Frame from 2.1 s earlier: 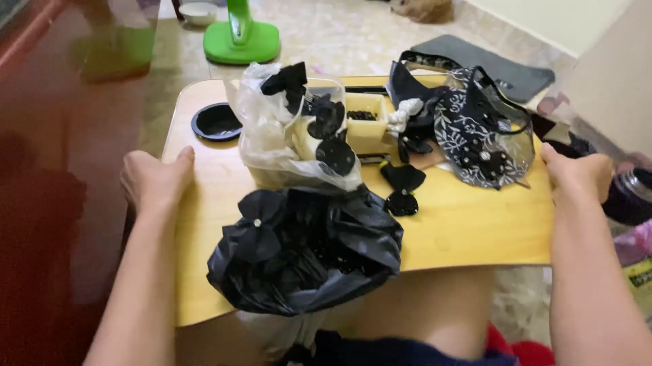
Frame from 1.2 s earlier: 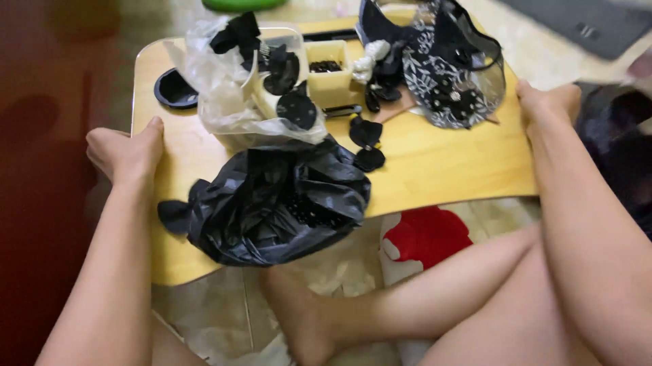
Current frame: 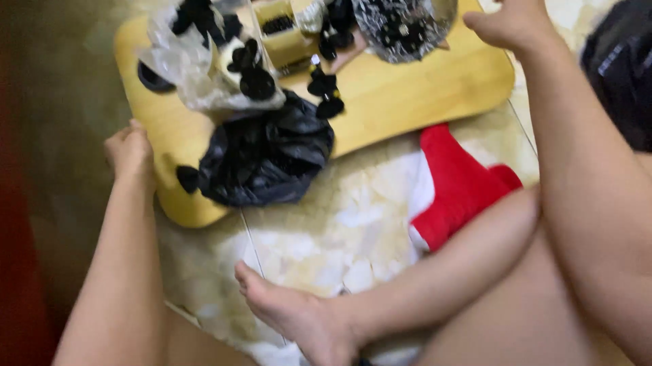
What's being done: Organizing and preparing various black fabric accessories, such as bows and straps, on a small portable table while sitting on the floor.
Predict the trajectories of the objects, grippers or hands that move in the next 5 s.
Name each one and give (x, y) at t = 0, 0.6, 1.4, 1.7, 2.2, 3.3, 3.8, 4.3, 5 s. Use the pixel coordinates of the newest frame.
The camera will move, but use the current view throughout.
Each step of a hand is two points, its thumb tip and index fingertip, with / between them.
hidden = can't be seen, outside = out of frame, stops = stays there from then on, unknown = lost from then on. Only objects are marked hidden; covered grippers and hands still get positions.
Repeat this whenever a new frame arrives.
wooden lap table: (306, 86) (234, 111) stops
small black plastic bag: (267, 153) (267, 153) (241, 164) (236, 172) (243, 175) (235, 169) (215, 186) (265, 215) (252, 331)
left hand: (135, 125)/(143, 132) (148, 266)/(133, 258) (220, 227)/(229, 213) (221, 239)/(228, 224) (228, 237)/(234, 224) (184, 161)/(177, 146) (224, 222)/(157, 125) (273, 266)/(305, 233) (196, 125)/(215, 142)
right hand: (471, 20)/outside (317, 272)/(318, 257) (273, 226)/(276, 230) (276, 208)/(290, 215) (289, 205)/(306, 209) (303, 117)/(308, 103) (294, 149)/(296, 134) (353, 160)/(357, 154) (303, 129)/(340, 109)

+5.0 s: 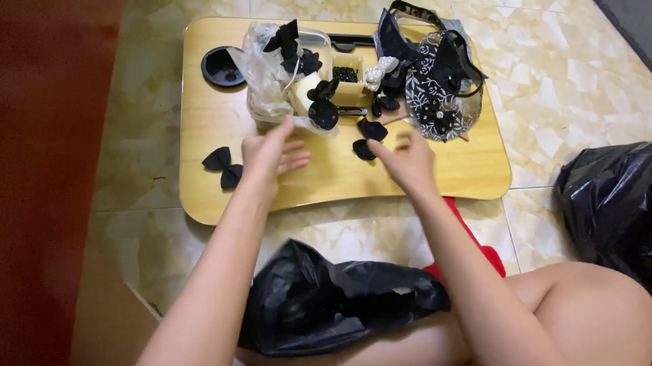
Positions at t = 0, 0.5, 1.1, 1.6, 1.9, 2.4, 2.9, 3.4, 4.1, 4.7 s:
black fabric bow with rounded ends: (369, 139) (426, 151) (421, 176) (388, 174) (367, 161) stops
clear plastic container: (290, 78) (282, 89) (264, 123) (307, 137) (292, 123) (304, 131) stops
translucent plastic bag with black trims: (277, 79) (262, 92) (229, 128) (288, 143) (279, 132) (287, 130) (285, 137) (285, 137) (285, 137) (305, 139)
cream wax block: (306, 91) (306, 91) (306, 91) (306, 91) (306, 91) (306, 91) (372, 139) (382, 151) (388, 147) (377, 145)
left hand: (287, 116)/(283, 135) (271, 147)/(263, 145) (253, 197)/(246, 198) (288, 196)/(286, 199) (294, 178)/(292, 191) (304, 187)/(296, 191) (247, 152)/(249, 145) (259, 168)/(254, 136) (297, 117)/(309, 124) (294, 166)/(305, 148)
right hand: (367, 145)/(395, 138) (440, 144)/(445, 146) (424, 164)/(429, 165) (401, 176)/(405, 176) (374, 173)/(395, 159) (315, 156)/(338, 124) (381, 144)/(394, 134) (398, 152)/(397, 157) (396, 149)/(396, 157) (383, 146)/(393, 146)

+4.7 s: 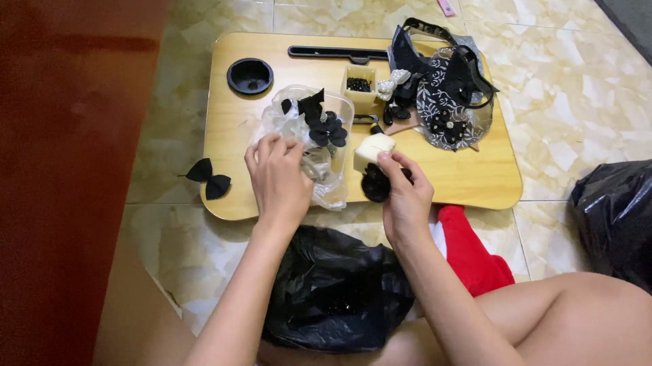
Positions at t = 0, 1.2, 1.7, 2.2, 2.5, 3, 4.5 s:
black fabric bow with pointed ends: (209, 178) (209, 178) (209, 178) (209, 178) (209, 178) (249, 182) (273, 95)
clear plastic container: (313, 140) (313, 140) (313, 140) (287, 145) (277, 118) (249, 117) (249, 117)
translucent plastic bag with black trims: (306, 144) (289, 168) (310, 185) (285, 161) (273, 131) (237, 122) (237, 122)
cream wax block: (374, 150) hidden hidden (307, 174) (295, 139) (266, 129) (266, 129)
left hand: (295, 170)/(306, 153) (309, 207)/(319, 200) (335, 219)/(349, 218) (276, 151)/(282, 144) (281, 132)/(289, 111) (251, 211)/(256, 188) (278, 129)/(265, 120)
right hand: (381, 151)/(392, 152) (310, 212)/(321, 207) (337, 218)/(346, 230) (309, 193)/(320, 174) (295, 158)/(304, 141) (401, 197)/(410, 189) (398, 206)/(394, 209)

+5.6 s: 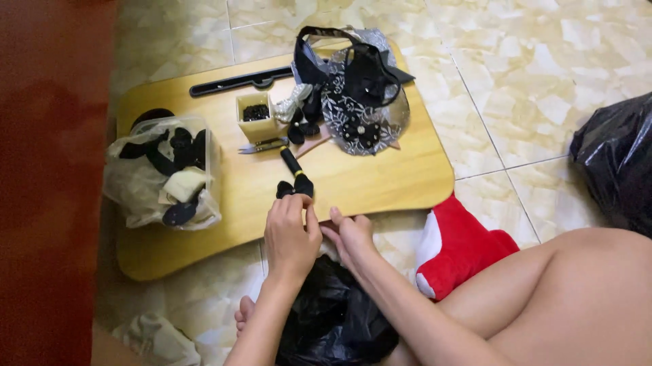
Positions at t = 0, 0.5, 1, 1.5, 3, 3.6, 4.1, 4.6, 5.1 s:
yellow box of black beads: (257, 116) (257, 116) (191, 126) (214, 93) stops
black floral mesh shoe straps: (365, 100) (365, 100) (364, 109) (371, 117) (370, 99) (390, 100) (372, 122) (393, 104) (421, 135)
stack of dark leather shoe uppers: (316, 66) (316, 66) (316, 66) (316, 66) (316, 66) (316, 66) (294, 98) (370, 49) (375, 88)
white pearl bow: (292, 103) (292, 103) (292, 103) (292, 103) (251, 89) (241, 92) (219, 117) stops
black satin bow: hidden hidden (262, 103) (262, 103) (262, 102) (261, 113) (258, 114) stops
left hand: (309, 209)/(311, 205) (266, 176)/(258, 164) (246, 157)/(224, 122) (320, 116)/(288, 80) (237, 130)/(248, 107) (241, 129)/(238, 118) (283, 101)/(233, 94) (352, 73)/(349, 49) (368, 90)/(347, 91)
right hand: (333, 207)/(343, 208) (341, 159)/(349, 157) (371, 109)/(373, 107) (375, 119)/(372, 123) (344, 123)/(359, 133) (368, 111)/(382, 120) (346, 133)/(368, 150) (401, 94)/(394, 88) (418, 102)/(416, 97)

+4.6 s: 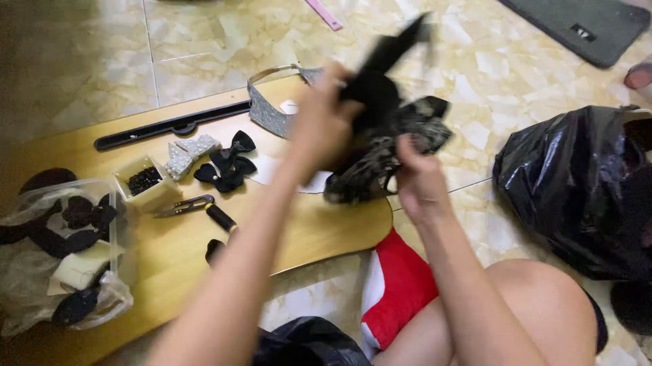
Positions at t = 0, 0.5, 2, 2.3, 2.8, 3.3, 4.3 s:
small black plastic bag: (306, 344) (306, 344) (306, 344) (306, 344) (306, 344) (306, 344) outside
yellow box of black beads: (146, 185) (146, 185) hidden (156, 155) (225, 180) stops
black floral mesh shoe straps: (392, 153) (417, 187) (423, 203) (435, 196) (390, 161) (406, 205) (406, 205)
stack of dark leather shoe uppers: (375, 91) (373, 134) (367, 162) (379, 159) (334, 129) (336, 165) (336, 165)
white pearl bow: (192, 155) (192, 155) (202, 131) (268, 159) stops
black satin bow: (234, 148) (234, 148) (213, 110) (293, 146) stops
left hand: (351, 110)/(352, 82) (366, 138)/(342, 132) (210, 120)/(185, 101) (179, 159)/(178, 154) (224, 241)/(225, 231) (291, 285)/(293, 275) (349, 321)/(349, 311)
right hand: (403, 143)/(396, 132) (420, 151)/(418, 141) (406, 149)/(420, 156) (423, 142)/(439, 145) (384, 143)/(413, 126) (426, 308)/(432, 292) (412, 266)/(426, 247)

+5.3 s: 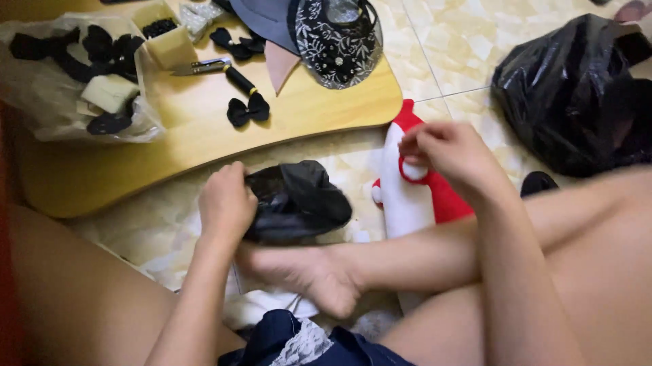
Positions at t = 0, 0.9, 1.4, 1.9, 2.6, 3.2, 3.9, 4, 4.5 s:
wooden lap table: (199, 76) (199, 76) (240, 75) (241, 91) (248, 83) (234, 60) (224, 97) (226, 91) (228, 86)
left hand: (241, 190)/(244, 180) (239, 190)/(238, 184) (183, 185)/(178, 195) (93, 214)/(84, 215) (48, 175)/(92, 196) (18, 147)/(59, 167) (32, 136)/(58, 150) (43, 125)/(66, 140) (40, 126)/(58, 134)
right hand: (423, 139)/(404, 139) (407, 191)/(402, 182) (426, 87)/(434, 101) (416, 58)/(411, 86) (422, 50)/(425, 81) (470, 40)/(484, 60) (472, 115)/(487, 129) (468, 122)/(486, 125) (449, 120)/(460, 136)

